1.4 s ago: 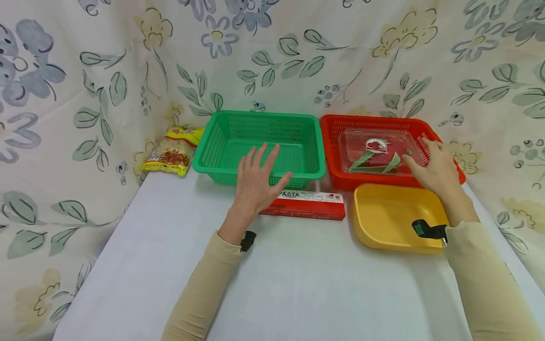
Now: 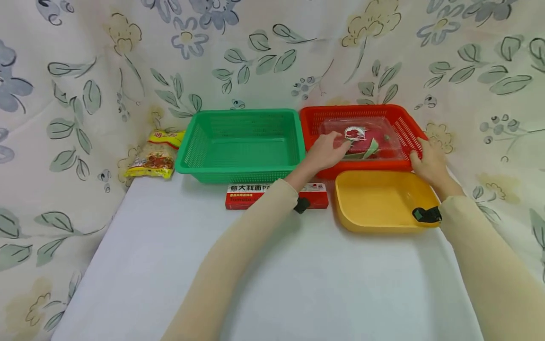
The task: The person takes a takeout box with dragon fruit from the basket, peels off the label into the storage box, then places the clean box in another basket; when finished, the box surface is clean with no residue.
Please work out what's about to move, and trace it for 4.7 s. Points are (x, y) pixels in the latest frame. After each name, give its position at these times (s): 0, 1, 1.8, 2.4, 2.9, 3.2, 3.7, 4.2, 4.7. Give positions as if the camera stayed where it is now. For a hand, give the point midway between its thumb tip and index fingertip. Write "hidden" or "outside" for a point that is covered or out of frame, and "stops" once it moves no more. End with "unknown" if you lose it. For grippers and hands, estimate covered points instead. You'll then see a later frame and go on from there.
clear plastic box with dragon fruit: (361, 139) (367, 140) (361, 134) (366, 127) (364, 141) (342, 153) (312, 169) (296, 189) (286, 214)
round red and white sticker label: (355, 133) (358, 131) (360, 124) (360, 110) (358, 128) (335, 141) (307, 157) (293, 179) (284, 205)
left hand: (345, 139) (340, 136) (351, 120) (343, 109) (322, 129) (297, 146) (270, 165) (254, 189) (247, 215)

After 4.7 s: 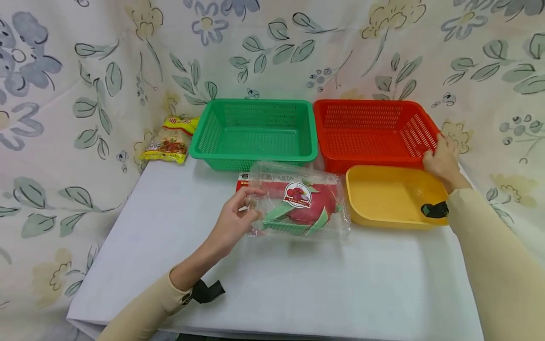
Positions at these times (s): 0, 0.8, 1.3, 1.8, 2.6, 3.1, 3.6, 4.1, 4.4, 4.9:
clear plastic box with dragon fruit: (299, 204) (299, 215) (297, 216) (298, 216) (298, 216) (294, 213) (290, 217) stops
round red and white sticker label: (297, 195) (290, 204) (288, 206) (288, 206) (288, 206) (290, 202) (287, 208) stops
left hand: (260, 202) (256, 211) (256, 218) (256, 218) (256, 215) (264, 201) (263, 206) stops
right hand: (437, 140) (433, 141) (408, 129) (338, 153) (300, 201) (297, 203) (288, 207) stops

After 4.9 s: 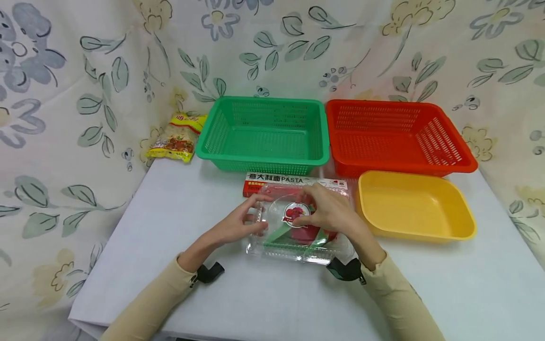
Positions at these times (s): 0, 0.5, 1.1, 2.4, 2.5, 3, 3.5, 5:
round red and white sticker label: (295, 215) (295, 214) (295, 216) (297, 217) (297, 218) (299, 219) (302, 220) (349, 196)
right hand: (296, 215) (296, 216) (291, 208) (293, 210) (294, 211) (298, 215) (303, 215) (360, 186)

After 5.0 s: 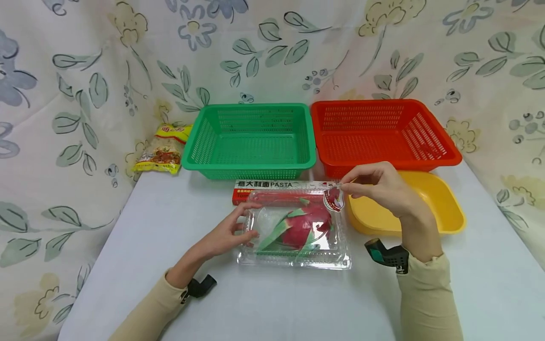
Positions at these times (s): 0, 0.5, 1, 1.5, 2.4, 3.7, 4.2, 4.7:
round red and white sticker label: (334, 198) (355, 183) (370, 181) (378, 186) (379, 195) (385, 207) (382, 205) (381, 204)
right hand: (344, 188) (367, 177) (379, 174) (386, 180) (387, 190) (379, 197) (380, 187) (382, 187)

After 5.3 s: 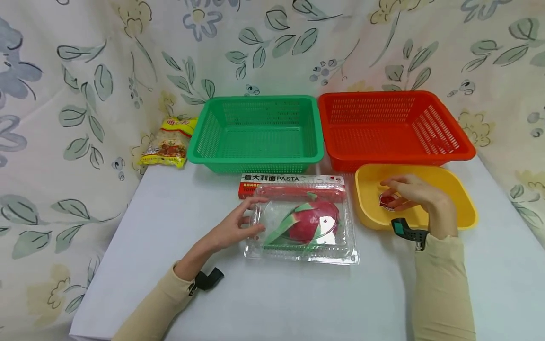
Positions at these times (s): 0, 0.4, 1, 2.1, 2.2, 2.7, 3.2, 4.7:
left hand: (265, 215) (265, 215) (264, 214) (263, 216) (262, 216) (263, 218) (254, 204) (199, 143)
right hand: (383, 186) (389, 186) (393, 185) (384, 192) (379, 193) (360, 229) (352, 235) (346, 222)

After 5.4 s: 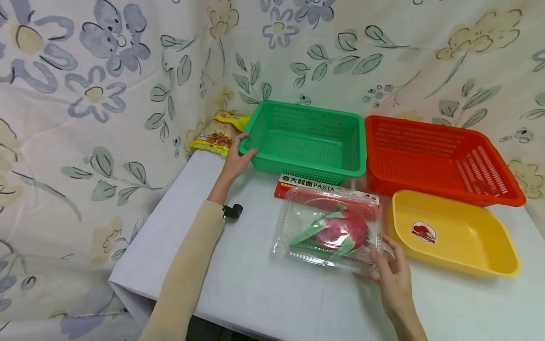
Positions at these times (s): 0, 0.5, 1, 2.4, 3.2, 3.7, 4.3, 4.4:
clear plastic box with dragon fruit: (330, 230) (325, 233) (323, 233) (328, 175) (325, 143) (319, 134) (310, 127) (309, 127)
right hand: (378, 243) (375, 245) (372, 241) (381, 182) (374, 154) (362, 141) (349, 130) (348, 130)

